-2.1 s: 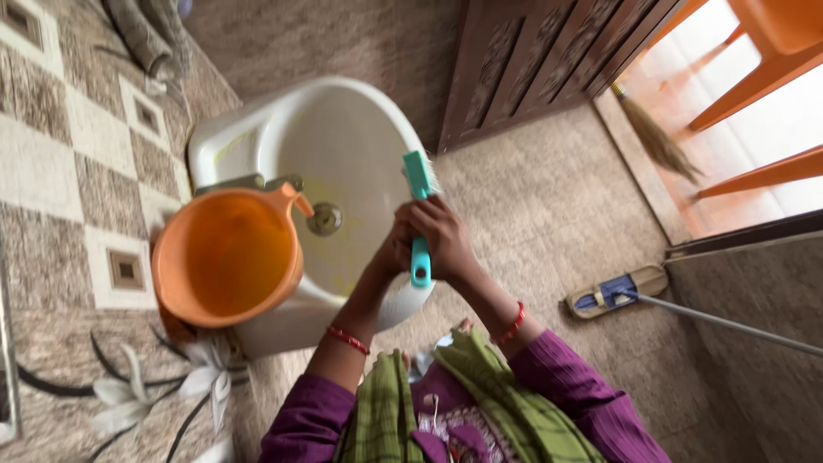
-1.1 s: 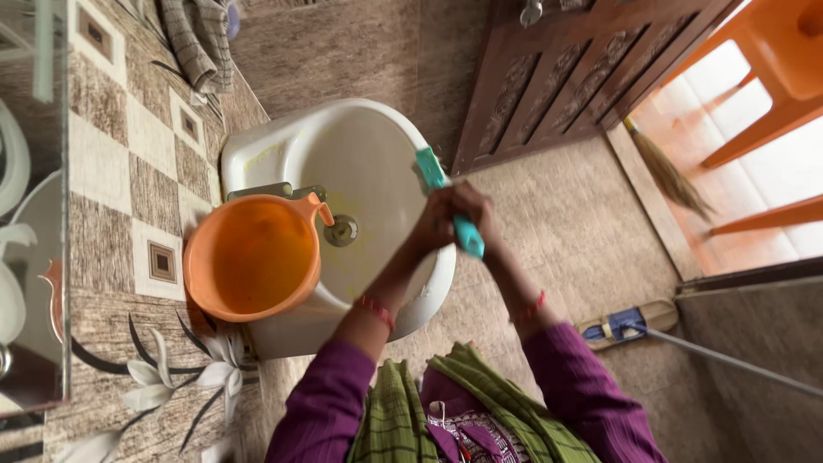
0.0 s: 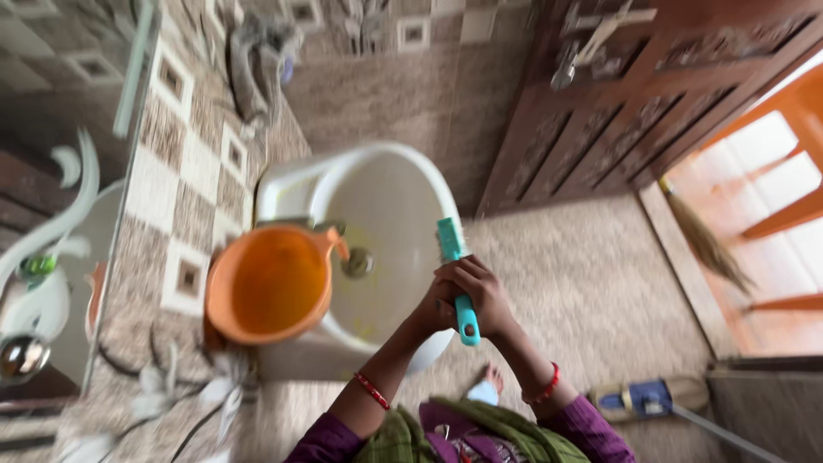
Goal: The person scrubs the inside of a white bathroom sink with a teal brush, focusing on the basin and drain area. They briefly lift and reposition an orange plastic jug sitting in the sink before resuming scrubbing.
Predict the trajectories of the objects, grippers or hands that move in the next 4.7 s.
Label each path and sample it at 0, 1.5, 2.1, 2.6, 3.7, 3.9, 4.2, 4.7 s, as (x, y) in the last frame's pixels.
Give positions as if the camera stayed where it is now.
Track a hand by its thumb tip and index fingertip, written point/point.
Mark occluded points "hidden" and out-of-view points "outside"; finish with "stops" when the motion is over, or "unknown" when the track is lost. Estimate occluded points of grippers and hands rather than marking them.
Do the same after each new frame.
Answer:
teal scrub brush: (458, 279) (421, 169) (470, 208) (423, 145) (399, 136) (379, 129) (426, 142) (443, 162)
left hand: (474, 309)/(474, 300) (443, 192)/(438, 178) (488, 235)/(482, 224) (439, 158)/(432, 151) (422, 144)/(415, 142) (405, 132)/(398, 131) (449, 148)/(442, 147) (461, 181)/(458, 181)
right hand: (443, 304)/(441, 276) (426, 185)/(414, 163) (481, 214)/(462, 191) (448, 152)/(430, 140) (423, 144)/(404, 134) (408, 136)/(386, 130) (453, 154)/(430, 141) (465, 174)/(446, 156)

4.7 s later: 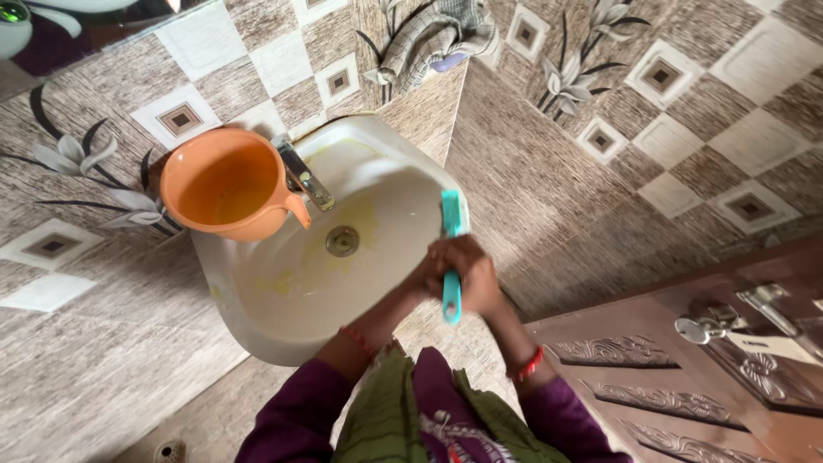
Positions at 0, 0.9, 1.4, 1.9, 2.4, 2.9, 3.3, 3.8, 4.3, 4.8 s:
teal scrub brush: (451, 255) (391, 308) (351, 341) (334, 338) (237, 404) (267, 389) (288, 359) (208, 389) (280, 359) (203, 403)
left hand: (462, 286)/(459, 282) (395, 340)/(408, 326) (346, 375)/(356, 358) (327, 381)/(351, 369) (254, 433)/(267, 422) (271, 422)/(281, 414) (285, 400)/(301, 391) (208, 424)/(224, 419) (277, 399)/(297, 394) (217, 443)/(225, 436)
right hand: (433, 282)/(434, 251) (353, 324)/(368, 296) (317, 353)/(331, 329) (295, 342)/(305, 325) (165, 427)/(187, 400) (195, 397)/(217, 378) (220, 362)/(245, 346) (139, 385)/(163, 368) (209, 355)/(236, 344) (125, 409)/(135, 395)

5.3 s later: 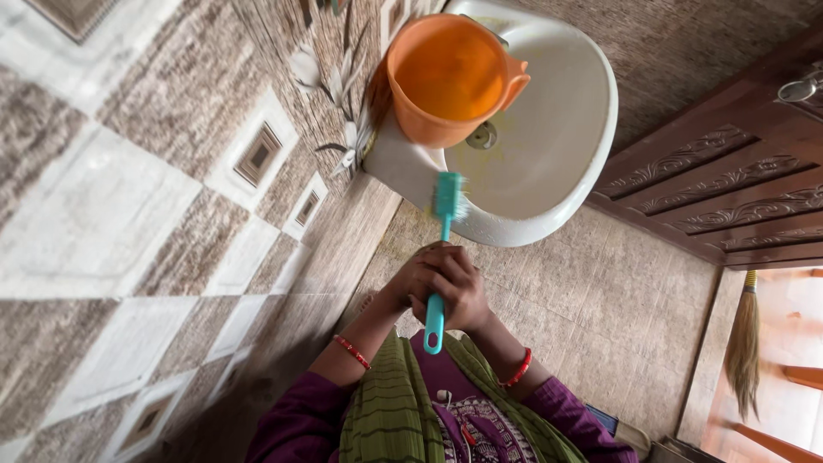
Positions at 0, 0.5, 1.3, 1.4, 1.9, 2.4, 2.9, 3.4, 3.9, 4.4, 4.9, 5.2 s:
teal scrub brush: (441, 260) (389, 218) (402, 230) (406, 232) (514, 297) (508, 242) (538, 236) (543, 252) (597, 179) (554, 244) (605, 181) (555, 267)
left hand: (452, 284)/(458, 267) (413, 240)/(410, 226) (436, 249)/(436, 239) (441, 239)/(439, 229) (521, 329)/(518, 320) (504, 272)/(520, 262) (532, 278)/(541, 270) (525, 287)/(535, 282) (577, 221)/(583, 206) (557, 277)/(566, 266) (605, 221)/(608, 211) (552, 307)/(559, 296)
right hand: (414, 296)/(417, 273) (375, 263)/(368, 233) (394, 278)/(386, 250) (395, 279)/(387, 252) (490, 327)/(497, 298) (485, 243)/(505, 219) (519, 234)/(534, 220) (515, 252)/(539, 233) (584, 188)/(598, 166) (531, 254)/(547, 229) (586, 189)/(593, 180) (539, 275)/(556, 253)

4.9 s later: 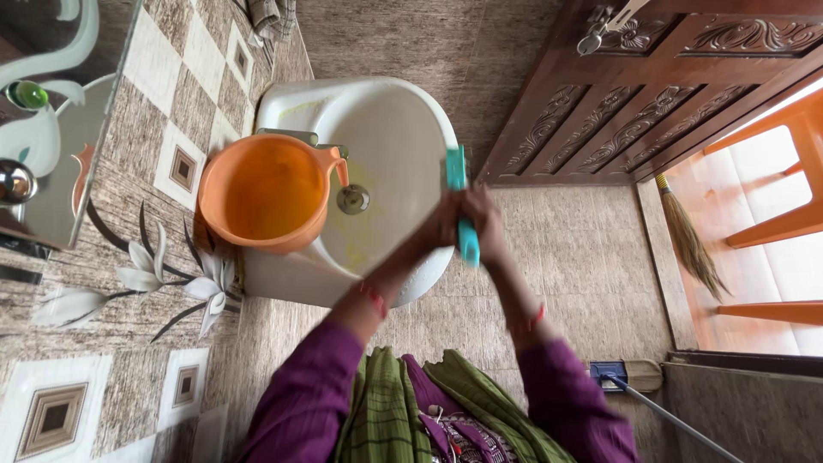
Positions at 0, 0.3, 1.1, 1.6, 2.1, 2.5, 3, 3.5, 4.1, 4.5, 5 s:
teal scrub brush: (462, 206) (456, 305) (466, 278) (464, 177) (455, 302) (470, 182) (458, 312) (471, 199) (457, 261) (461, 215) (459, 257)
left hand: (482, 237)/(482, 226) (477, 336)/(478, 322) (483, 304)/(483, 292) (481, 203)/(483, 197) (468, 333)/(473, 315) (481, 206)/(488, 203) (479, 352)/(480, 328) (475, 231)/(477, 216) (473, 309)/(475, 283) (477, 251)/(480, 234) (470, 288)/(473, 271)
right hand: (446, 225)/(449, 212) (437, 329)/(442, 301) (449, 299)/(459, 277) (449, 196)/(454, 177) (436, 324)/(441, 296) (453, 214)/(460, 198) (436, 334)/(447, 303) (453, 219)/(460, 200) (436, 283)/(446, 255) (442, 243)/(447, 216) (438, 282)/(446, 266)

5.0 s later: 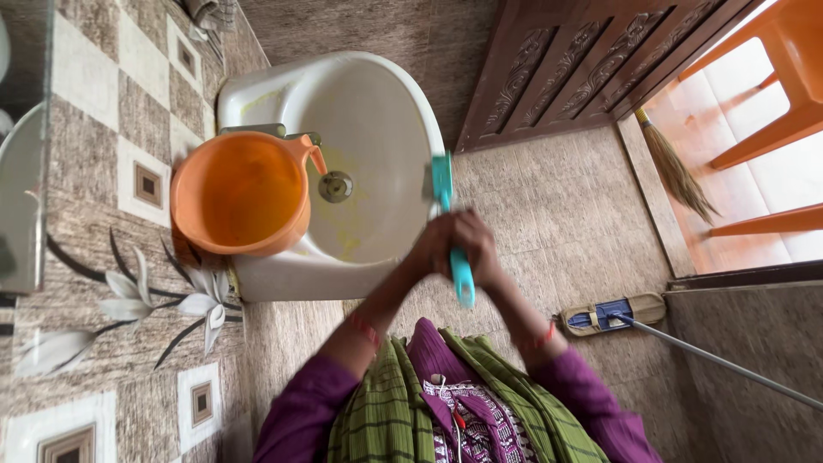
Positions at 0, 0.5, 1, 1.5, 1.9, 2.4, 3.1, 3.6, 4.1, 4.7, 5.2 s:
teal scrub brush: (451, 229) (453, 226) (453, 170) (452, 259) (446, 183) (459, 250) (455, 171) (461, 186) (436, 114) (432, 102) (484, 167)
left hand: (468, 258)/(468, 241) (471, 256)/(470, 241) (473, 213)/(470, 201) (472, 270)/(470, 258) (462, 208)/(459, 195) (475, 256)/(476, 243) (481, 196)/(472, 185) (487, 206)/(481, 195) (463, 141)/(458, 137) (443, 120)/(441, 124) (498, 169)/(491, 166)
right hand: (435, 258)/(440, 241) (439, 260)/(441, 234) (438, 199)/(439, 181) (438, 286)/(440, 265) (431, 209)/(431, 191) (450, 280)/(451, 262) (452, 201)/(447, 184) (453, 217)/(450, 189) (433, 132)/(429, 115) (439, 119)/(425, 96) (484, 185)/(483, 175)

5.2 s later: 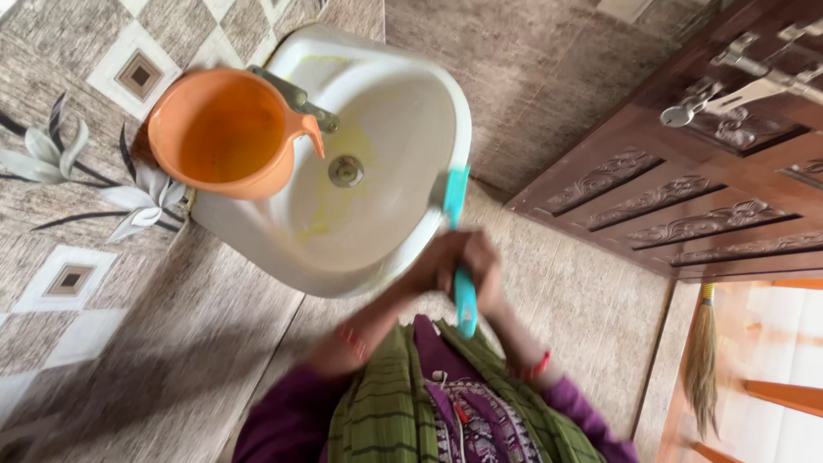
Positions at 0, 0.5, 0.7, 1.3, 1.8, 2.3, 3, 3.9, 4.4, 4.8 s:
teal scrub brush: (459, 250) (468, 152) (472, 135) (469, 222) (450, 243) (465, 163) (444, 242) (450, 237) (464, 187) (441, 252)
left hand: (476, 259)/(474, 252) (483, 185)/(484, 178) (486, 180)/(487, 175) (485, 252)/(480, 245) (466, 267)/(464, 259) (476, 199)/(476, 192) (461, 264)/(461, 257) (470, 261)/(470, 253) (481, 211)/(484, 200) (459, 272)/(463, 262)
right hand: (439, 267)/(447, 257) (451, 163)/(454, 161) (460, 159)/(465, 139) (450, 248)/(456, 224) (429, 269)/(432, 241) (448, 187)/(446, 162) (426, 264)/(429, 244) (432, 265)/(436, 236) (451, 213)/(452, 186) (421, 277)/(424, 254)

